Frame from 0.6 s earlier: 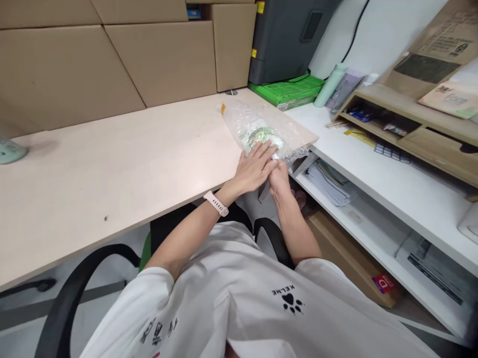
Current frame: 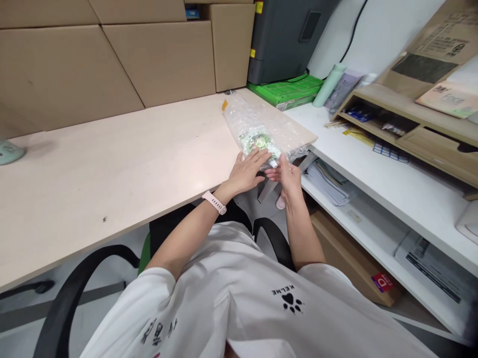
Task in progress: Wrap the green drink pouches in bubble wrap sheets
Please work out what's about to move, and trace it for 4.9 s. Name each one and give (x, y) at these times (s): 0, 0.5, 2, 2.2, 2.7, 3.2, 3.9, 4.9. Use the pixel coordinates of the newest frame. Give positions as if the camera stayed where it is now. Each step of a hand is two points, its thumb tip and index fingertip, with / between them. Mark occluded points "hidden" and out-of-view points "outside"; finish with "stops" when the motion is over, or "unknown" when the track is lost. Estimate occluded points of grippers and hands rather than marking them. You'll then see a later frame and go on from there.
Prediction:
clear bubble wrap sheet: (261, 129) (260, 130) (241, 136) (243, 137) (243, 148) (231, 168) (238, 178) (221, 159)
left hand: (262, 174)/(272, 154) (252, 165)/(264, 156) (261, 160)/(265, 154) (257, 163)/(263, 159) (230, 178)/(253, 158) (218, 168)/(239, 142) (226, 171)/(229, 149) (232, 159)/(228, 136)
right hand: (282, 154)/(274, 164) (264, 170)/(265, 154) (294, 162)/(274, 170) (283, 157)/(263, 168) (255, 177)/(254, 177) (256, 187)/(253, 179) (250, 199)/(248, 181) (227, 154)/(218, 139)

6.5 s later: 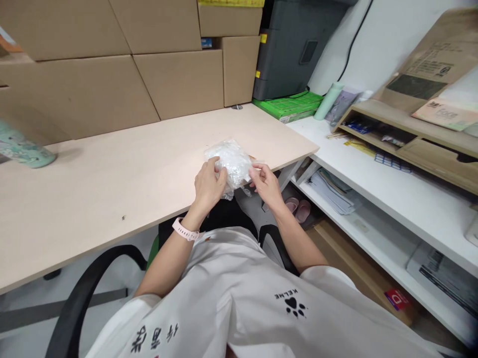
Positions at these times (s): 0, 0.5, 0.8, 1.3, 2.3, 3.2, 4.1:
clear bubble wrap sheet: (231, 164) (237, 133) (234, 142) (235, 144) (228, 154) (241, 150) (239, 150)
green and white drink pouch: hidden hidden (235, 161) (236, 161) (205, 172) (237, 163) (233, 159)
left hand: (226, 167)/(221, 155) (243, 176)/(242, 158) (245, 186)/(254, 183) (242, 175)/(239, 157) (243, 185)/(244, 175) (199, 188)/(184, 171) (208, 199)/(212, 189)
right hand: (249, 170)/(249, 162) (242, 158)/(233, 151) (248, 172)/(237, 168) (252, 160)/(249, 151) (239, 170)/(239, 172) (265, 156)/(263, 155) (234, 170)/(238, 152)

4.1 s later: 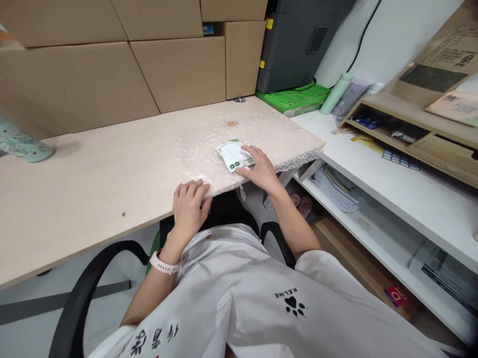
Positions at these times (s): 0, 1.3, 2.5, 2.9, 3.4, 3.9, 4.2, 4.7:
green and white drink pouch: (235, 155) (208, 170) (207, 170) (207, 168) (227, 159) (228, 160) (227, 161) (232, 165)
left hand: (209, 196)/(213, 186) (204, 197)/(199, 187) (199, 179)/(191, 167) (199, 175)/(189, 163) (265, 170)/(262, 157) (257, 165)/(259, 165) (237, 160)/(239, 151) (228, 161)/(219, 146)
right hand: (237, 167)/(240, 148) (215, 167)/(209, 167) (209, 200)/(205, 176) (208, 193)/(207, 174) (243, 163)/(236, 161) (264, 166)/(257, 165) (250, 185)/(240, 163) (245, 182)/(239, 166)

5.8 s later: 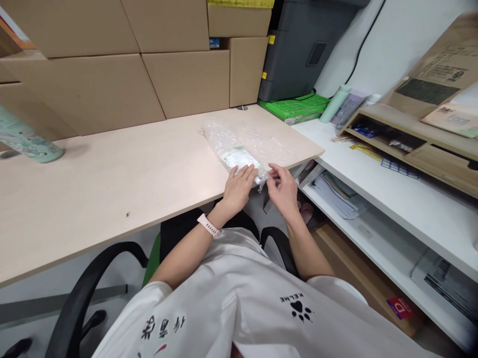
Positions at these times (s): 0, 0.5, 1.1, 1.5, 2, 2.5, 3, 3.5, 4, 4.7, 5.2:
clear bubble wrap sheet: (242, 151) (237, 154) (240, 149) (243, 152) (244, 154) (239, 161) (231, 177) (241, 185) (238, 175) (216, 175) (216, 174)
green and white drink pouch: (242, 164) (227, 171) (244, 163) (246, 163) (248, 164) (243, 171) (235, 189) (241, 187) (234, 171) (211, 175) (213, 174)
left hand: (249, 185)/(258, 170) (236, 190)/(245, 185) (258, 185)/(263, 159) (269, 189)/(270, 163) (256, 189)/(271, 167) (247, 188)/(263, 178) (212, 203)/(243, 183) (223, 175)/(228, 158) (231, 176)/(220, 147) (223, 180)/(218, 159) (215, 180)/(206, 161)
right hand: (268, 179)/(264, 168) (243, 193)/(235, 175) (255, 176)/(254, 172) (268, 169)/(271, 184) (280, 169)/(274, 185) (276, 171)/(262, 179) (245, 198)/(242, 191) (251, 198)/(245, 186) (244, 190)/(241, 176) (222, 192)/(216, 172) (226, 190)/(220, 173)

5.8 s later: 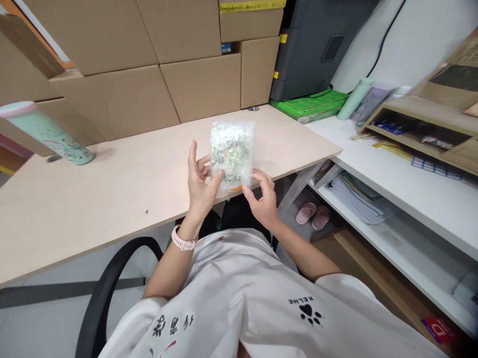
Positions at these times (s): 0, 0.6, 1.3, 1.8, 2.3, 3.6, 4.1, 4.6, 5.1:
clear bubble wrap sheet: (232, 156) (226, 166) (223, 159) (229, 158) (246, 157) (245, 163) (243, 157) stops
green and white drink pouch: (231, 156) (228, 173) (221, 176) (210, 172) (221, 178) (226, 175) (220, 172) (198, 189) (195, 190)
left hand: (224, 168)/(197, 144) (230, 184)/(221, 166) (244, 185)/(247, 178) (235, 190)/(234, 179) (219, 187)/(212, 169) (181, 189)/(181, 191) (213, 213)/(209, 190) (188, 213)/(186, 206) (185, 213)/(186, 206)
right hand: (245, 187)/(247, 175) (246, 184)/(245, 173) (249, 183)/(240, 176) (255, 177)/(248, 175) (287, 167)/(279, 165) (236, 179)/(235, 168) (231, 171)/(224, 166) (213, 190)/(204, 188) (197, 213)/(195, 197)

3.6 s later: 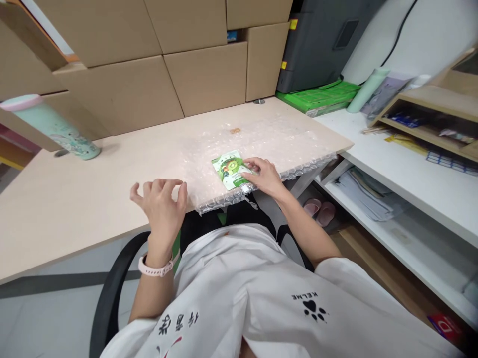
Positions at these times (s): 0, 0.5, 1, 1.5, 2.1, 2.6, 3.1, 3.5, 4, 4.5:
clear bubble wrap sheet: (254, 157) (251, 152) (251, 153) (249, 153) (247, 147) (248, 148) (250, 145) (249, 145) (251, 147) (261, 139)
green and white drink pouch: (232, 170) (227, 166) (205, 184) (202, 184) (225, 163) (229, 168) (228, 173) (226, 168) (232, 172) (253, 150)
left hand: (189, 184)/(188, 186) (220, 209)/(216, 185) (195, 208)/(193, 201) (192, 208)/(193, 201) (253, 180)/(246, 157) (256, 190)/(257, 172) (249, 188)/(255, 176) (256, 193)/(257, 177) (227, 175)/(215, 165) (275, 174)/(269, 148)
right hand: (243, 174)/(242, 163) (239, 166)/(231, 161) (220, 185)/(211, 183) (205, 208)/(202, 192) (241, 169)/(240, 175) (264, 163)/(261, 168) (213, 171)/(206, 164) (226, 158)/(219, 154) (236, 159)/(229, 160) (256, 157)/(255, 154)

